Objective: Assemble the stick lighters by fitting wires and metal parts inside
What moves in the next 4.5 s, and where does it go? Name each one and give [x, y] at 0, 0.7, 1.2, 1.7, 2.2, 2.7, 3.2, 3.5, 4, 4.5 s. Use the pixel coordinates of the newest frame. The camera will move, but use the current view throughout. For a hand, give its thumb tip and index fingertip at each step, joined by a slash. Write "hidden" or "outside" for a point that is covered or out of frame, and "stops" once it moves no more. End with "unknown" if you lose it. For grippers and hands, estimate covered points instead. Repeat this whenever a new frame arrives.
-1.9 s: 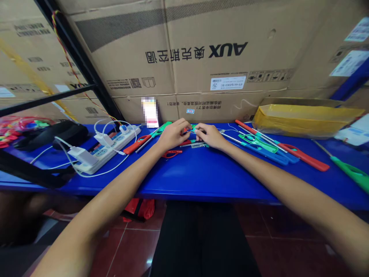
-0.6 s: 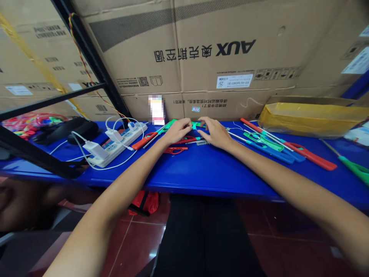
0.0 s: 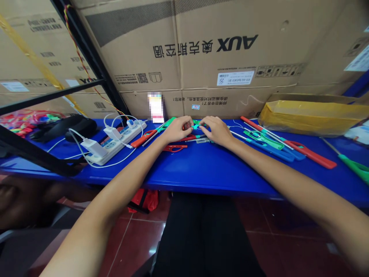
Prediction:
red lighter casing with teal part and wires: [195, 126] [196, 127] [195, 124] [198, 122] [198, 124] [197, 124] [200, 126] [203, 127] [188, 129] [186, 127]
left hand: [192, 130]/[191, 129] [193, 128]/[192, 130] [193, 127]/[190, 129] [197, 125]/[197, 127] [196, 125]/[197, 124] [195, 126]/[197, 124] [196, 125]/[201, 123] [198, 127]/[205, 123] [189, 128]/[192, 129] [188, 127]/[192, 128]
right hand: [200, 128]/[198, 128] [200, 127]/[200, 129] [196, 128]/[195, 129] [196, 125]/[196, 128] [197, 127]/[196, 127] [197, 127]/[196, 127] [201, 115]/[198, 128] [201, 114]/[199, 129] [207, 136]/[203, 138] [206, 137]/[203, 139]

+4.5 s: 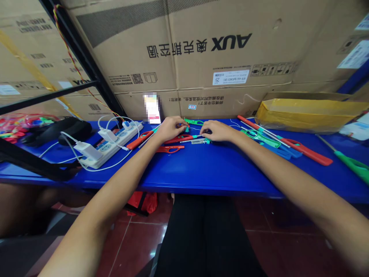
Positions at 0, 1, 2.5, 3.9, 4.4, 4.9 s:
red lighter casing with teal part and wires: [183, 127] [183, 128] [191, 120] stops
left hand: [185, 127]/[189, 128] [185, 133]/[186, 132] [177, 121]/[179, 118] [178, 122]/[179, 121] [179, 123]/[181, 125] [178, 123]/[181, 124]
right hand: [203, 136]/[201, 138] [200, 134]/[200, 137] [197, 117]/[195, 118] [196, 120]/[195, 119] stops

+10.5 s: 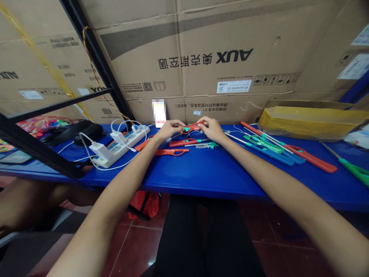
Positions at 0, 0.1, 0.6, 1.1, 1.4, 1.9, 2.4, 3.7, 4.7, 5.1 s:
red lighter casing with teal part and wires: [193, 127] [193, 127] [194, 127] [198, 127] [200, 129] [201, 127] [201, 130] [204, 129] [202, 129] [199, 126]
left hand: [185, 130]/[185, 128] [186, 130]/[185, 128] [188, 129]/[188, 129] [190, 128]/[192, 127] [193, 128]/[195, 125] [185, 118]/[187, 118] [191, 126]/[190, 121] [195, 128]/[194, 128] [193, 128]/[193, 128] [191, 126]/[192, 127]
right hand: [198, 125]/[197, 125] [198, 124]/[197, 124] [197, 125]/[196, 125] [196, 116]/[191, 131] [192, 124]/[195, 134] [197, 119]/[198, 131] [195, 127]/[195, 132] [200, 116]/[198, 129] [198, 120]/[197, 129] [196, 122]/[197, 127]

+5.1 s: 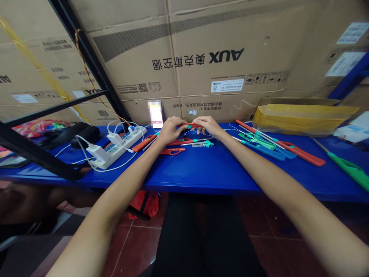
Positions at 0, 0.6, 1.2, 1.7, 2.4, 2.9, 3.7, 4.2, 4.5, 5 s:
left hand: [187, 126]/[188, 127] [186, 127]/[186, 127] [186, 126]/[187, 126] [184, 126]/[188, 125] [184, 124]/[185, 127] [176, 129]/[177, 130] [186, 134]/[185, 137] [183, 135]/[185, 136] [180, 131]/[184, 129] [175, 125]/[179, 124]
right hand: [192, 122]/[192, 127] [190, 128]/[191, 129] [191, 127]/[193, 130] [190, 127]/[192, 129] [190, 127]/[191, 130] [197, 124]/[195, 125] [199, 128]/[195, 127] [200, 131]/[196, 129] [202, 126]/[198, 124] [203, 127]/[200, 125]

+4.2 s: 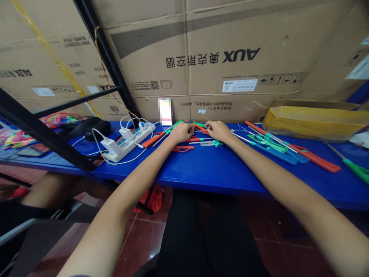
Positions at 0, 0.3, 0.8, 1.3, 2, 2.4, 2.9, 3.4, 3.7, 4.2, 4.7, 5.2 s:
left hand: [191, 133]/[193, 134] [189, 129]/[192, 127] [184, 123]/[188, 122] [186, 124]/[190, 125] stops

